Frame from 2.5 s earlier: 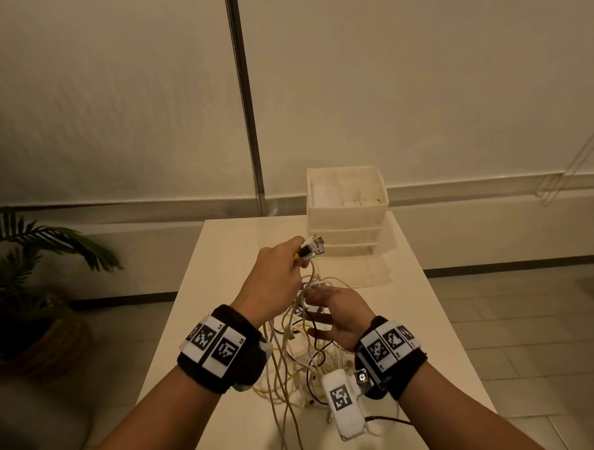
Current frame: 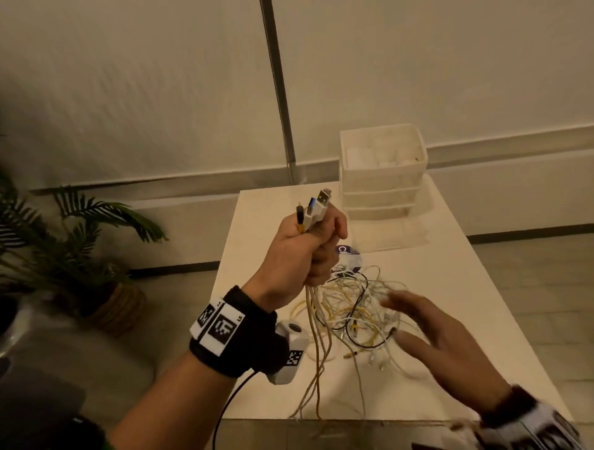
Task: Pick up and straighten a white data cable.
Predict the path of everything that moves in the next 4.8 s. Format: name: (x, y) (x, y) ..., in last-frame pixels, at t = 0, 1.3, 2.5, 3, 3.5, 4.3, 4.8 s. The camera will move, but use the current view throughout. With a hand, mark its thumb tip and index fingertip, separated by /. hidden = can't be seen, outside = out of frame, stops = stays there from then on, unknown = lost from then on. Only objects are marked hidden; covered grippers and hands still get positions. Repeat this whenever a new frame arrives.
bundle of data cables: hidden (336, 302) (331, 270) (271, 238) (325, 289) (271, 246) (281, 220)
white data cable: hidden (416, 315) (345, 278) (335, 258) (385, 259) (349, 203) (323, 189)

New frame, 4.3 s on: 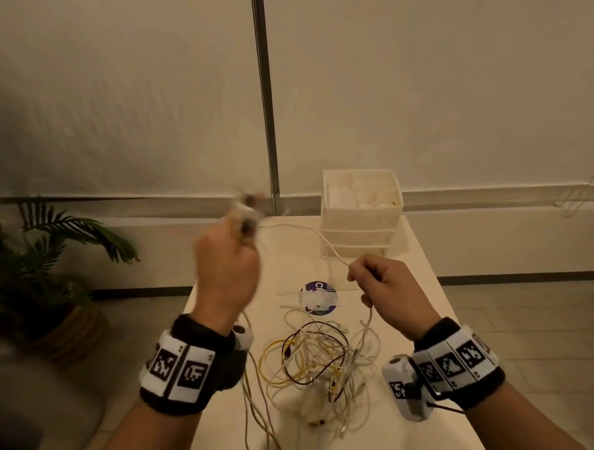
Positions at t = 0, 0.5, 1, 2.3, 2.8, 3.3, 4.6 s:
bundle of data cables: (241, 288) (255, 260) (289, 301) (278, 292) (236, 296) (262, 348) (277, 313)
white data cable: (327, 243) (302, 228) (346, 282) (331, 270) (276, 332) (296, 402) hidden
left hand: (249, 216)/(268, 206) (252, 185)/(267, 190) (320, 244)/(329, 254) (292, 222)/(302, 240) (233, 216)/(249, 222) (289, 270)/(305, 276) (288, 234)/(310, 242)
right hand: (351, 265)/(352, 284) (332, 259)/(325, 272) (336, 241)/(328, 259) (354, 302)/(341, 310) unknown

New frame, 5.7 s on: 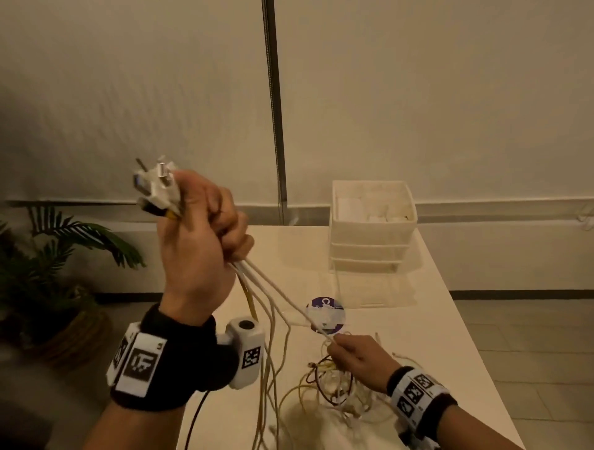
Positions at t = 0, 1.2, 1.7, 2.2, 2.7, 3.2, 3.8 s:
bundle of data cables: (237, 269) (298, 306) (264, 279) (259, 286) (234, 285) (217, 314) (296, 337)
tangled pile of cables: (339, 388) (349, 372) (354, 378) (362, 395) (342, 400) (358, 383) (356, 387)
white data cable: (292, 304) (347, 309) (314, 277) (300, 282) (296, 287) (310, 264) (345, 320)
left hand: (192, 174)/(218, 214) (326, 239)/(320, 253) (274, 196)/(267, 223) (274, 201)/(268, 228) (235, 189)/(243, 210) (251, 230)/(223, 216) (337, 287)/(337, 298)
right hand: (328, 345)/(340, 362) (337, 309)/(340, 324) (372, 351)/(370, 362) (428, 347)/(412, 325) (322, 346)/(319, 361) (357, 312)/(349, 322) (347, 311)/(339, 310)

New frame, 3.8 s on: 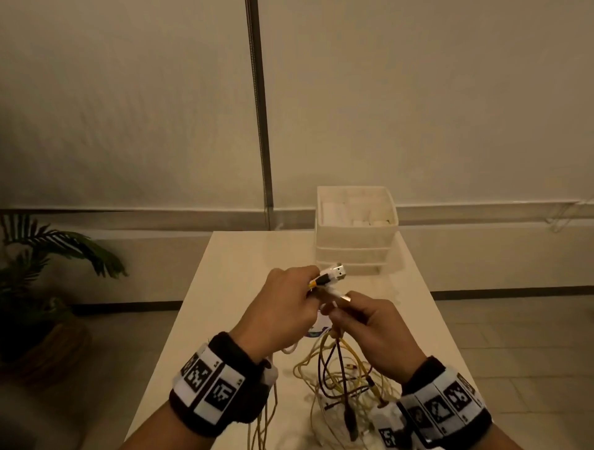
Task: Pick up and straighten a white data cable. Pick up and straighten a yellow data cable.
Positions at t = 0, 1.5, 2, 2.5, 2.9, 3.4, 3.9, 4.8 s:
bundle of data cables: (283, 339) hidden hidden hidden (198, 390) (254, 319) (326, 301) (319, 331)
tangled pile of cables: (342, 385) (371, 394) stops
white data cable: (329, 320) hidden hidden hidden (243, 447) hidden hidden hidden
yellowish-white data cable: hidden (308, 382) (308, 382) (308, 382) (326, 357) (354, 318) (337, 253) (390, 319)

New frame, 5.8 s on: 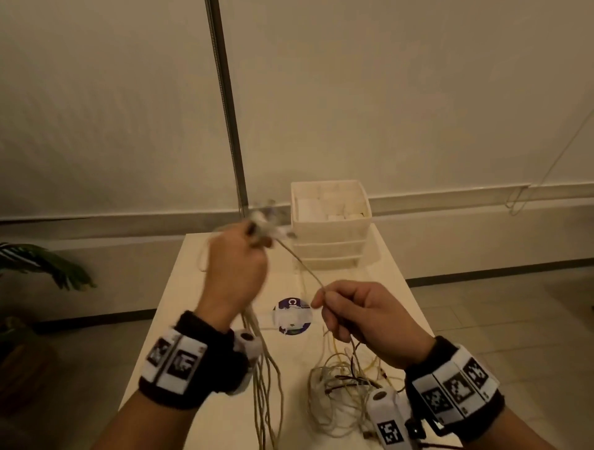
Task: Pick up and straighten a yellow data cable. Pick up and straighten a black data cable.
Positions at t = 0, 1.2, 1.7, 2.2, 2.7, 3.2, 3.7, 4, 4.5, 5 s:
bundle of data cables: (250, 311) (217, 331) (228, 350) (241, 372) (256, 397) (260, 342) (270, 305) (288, 311) (217, 252) (266, 338)
yellowish-white data cable: (306, 269) (295, 320) hidden hidden hidden hidden hidden hidden hidden hidden
black data cable: (355, 371) (355, 371) (355, 371) (355, 371) (355, 371) (355, 342) (323, 322) (328, 345) (282, 299) (318, 353)
left hand: (257, 245)/(274, 245) (231, 250)/(236, 271) unknown
right hand: (328, 297)/(316, 311) (350, 402)/(349, 423) unknown

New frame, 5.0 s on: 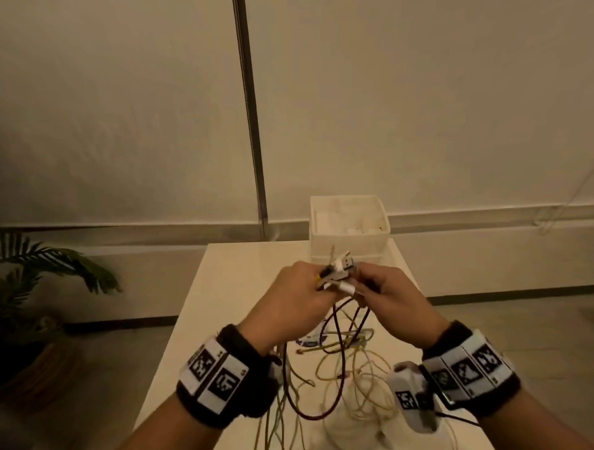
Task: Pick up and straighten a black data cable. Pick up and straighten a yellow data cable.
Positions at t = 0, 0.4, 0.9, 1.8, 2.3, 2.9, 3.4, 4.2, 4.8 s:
bundle of data cables: (288, 343) (278, 294) (223, 276) (253, 299) (253, 334) (252, 304) (264, 328) hidden hidden
black data cable: (339, 357) (329, 288) (280, 274) (332, 267) (330, 282) (302, 262) (319, 269) hidden hidden
left hand: (353, 286)/(336, 308) (310, 213)/(306, 238) (213, 195)/(223, 217) (270, 218)/(273, 240) (297, 259)/(308, 255) (264, 213)/(273, 221) (286, 250)/(298, 243) unknown
right hand: (344, 285)/(347, 298) (336, 322)/(335, 332) (351, 369)/(362, 374) (342, 340)/(354, 295) (335, 284)/(334, 299) (340, 306)/(334, 326) (342, 293)/(331, 307) unknown

